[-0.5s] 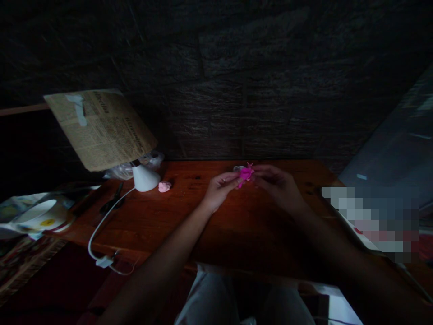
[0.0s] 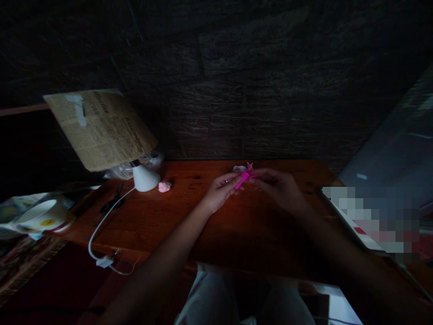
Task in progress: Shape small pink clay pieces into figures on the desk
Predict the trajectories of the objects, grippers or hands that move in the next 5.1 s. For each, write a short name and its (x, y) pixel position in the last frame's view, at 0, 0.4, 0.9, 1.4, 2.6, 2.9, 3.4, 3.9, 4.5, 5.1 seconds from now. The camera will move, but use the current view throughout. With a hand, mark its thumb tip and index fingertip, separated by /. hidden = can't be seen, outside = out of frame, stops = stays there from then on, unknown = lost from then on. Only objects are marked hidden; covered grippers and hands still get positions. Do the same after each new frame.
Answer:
left hand: (243, 180)/(246, 175) (242, 177)/(245, 174) (245, 180)/(247, 178) (242, 179)/(244, 175) (247, 185)/(244, 177) (246, 184)/(244, 177) (247, 186)/(243, 174) (246, 187)/(244, 173) (247, 189)/(245, 178) (247, 191)/(246, 180)
right hand: (250, 182)/(246, 175) (250, 181)/(246, 176) (249, 181)/(247, 175) (252, 179)/(250, 173) (248, 181)/(245, 174) (248, 182)/(246, 176) (251, 178)/(245, 178) (247, 188)/(245, 184) (248, 190)/(246, 186) (248, 189)/(247, 189)

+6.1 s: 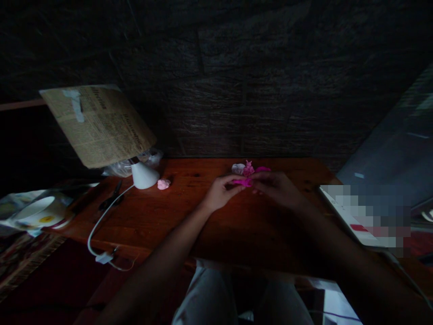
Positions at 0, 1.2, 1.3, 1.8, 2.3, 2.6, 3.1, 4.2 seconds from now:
right hand: (250, 183)/(245, 183) (249, 178)/(244, 182) (248, 180)/(244, 183) (250, 180)/(246, 176) stops

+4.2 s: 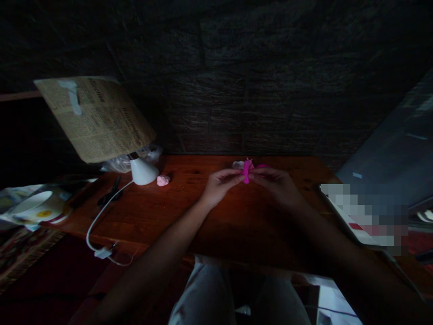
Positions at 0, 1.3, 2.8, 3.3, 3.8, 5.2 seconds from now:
left hand: (246, 179)/(243, 172) (244, 180)/(243, 172) (248, 181)/(248, 175) (248, 185)/(249, 180) (248, 181)/(243, 174) (245, 177)/(246, 175)

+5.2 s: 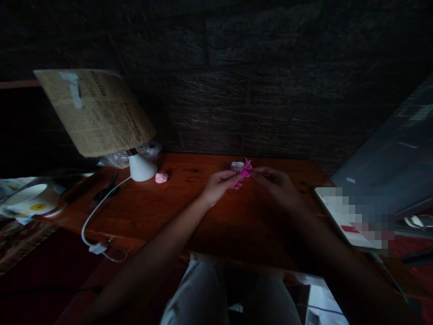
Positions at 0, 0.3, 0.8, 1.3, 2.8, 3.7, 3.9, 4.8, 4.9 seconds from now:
small magenta clay piece: (244, 175) (244, 175) (245, 177) (244, 178) (244, 177) (275, 162) (271, 166) (268, 169) (267, 168)
right hand: (251, 174)/(248, 174) (251, 177)/(246, 175) (250, 181)/(245, 179) (246, 182)/(243, 180) (247, 181)/(244, 178) (277, 160)/(279, 161) (269, 168)/(269, 167) (270, 166)/(270, 163) (269, 167)/(270, 162)

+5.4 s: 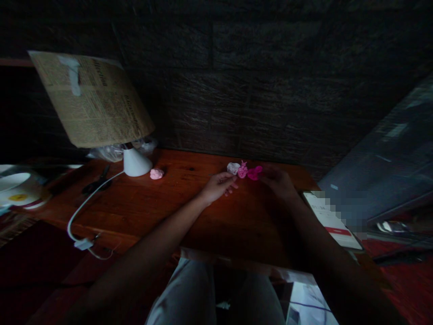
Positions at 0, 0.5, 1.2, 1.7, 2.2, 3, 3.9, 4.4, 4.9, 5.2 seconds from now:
pale pink clay lump: (156, 174) (156, 174) (156, 174) (156, 174) (156, 174) (156, 174) (152, 175) (183, 190) (245, 182) (245, 182)
left hand: (239, 177)/(236, 180) (239, 178)/(236, 181) (240, 178)/(237, 182) (239, 179)/(237, 181) (239, 180)/(237, 183) (239, 181)/(237, 183) (159, 174)/(162, 173) (191, 194)/(190, 187) (242, 159)/(247, 177) (245, 167)/(248, 172)
right hand: (256, 175)/(257, 166) (260, 167)/(260, 167) (257, 167)/(258, 167) (260, 166)/(259, 168) (259, 168)/(260, 168) (270, 166)/(269, 168) (243, 180)/(254, 194) (238, 183)/(244, 196) (238, 186)/(238, 199) (236, 185)/(234, 189)

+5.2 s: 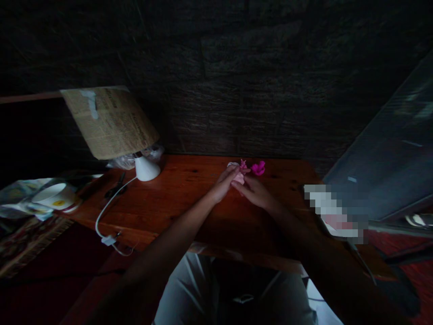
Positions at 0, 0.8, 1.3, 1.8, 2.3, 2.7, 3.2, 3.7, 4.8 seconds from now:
left hand: (238, 165)/(244, 169) (242, 177)/(242, 188) (233, 167)/(239, 187) (241, 174)/(241, 190) (245, 173)/(238, 188) (241, 178)/(242, 190) (243, 185)/(239, 193) (247, 194)/(238, 196) (240, 177)/(240, 190)
right hand: (232, 182)/(232, 186) (236, 184)/(236, 195) (233, 183)/(235, 192) (234, 181)/(240, 192) (246, 171)/(243, 188) (233, 180)/(239, 193) (242, 173)/(245, 192) (238, 178)/(243, 194) (237, 178)/(243, 191)

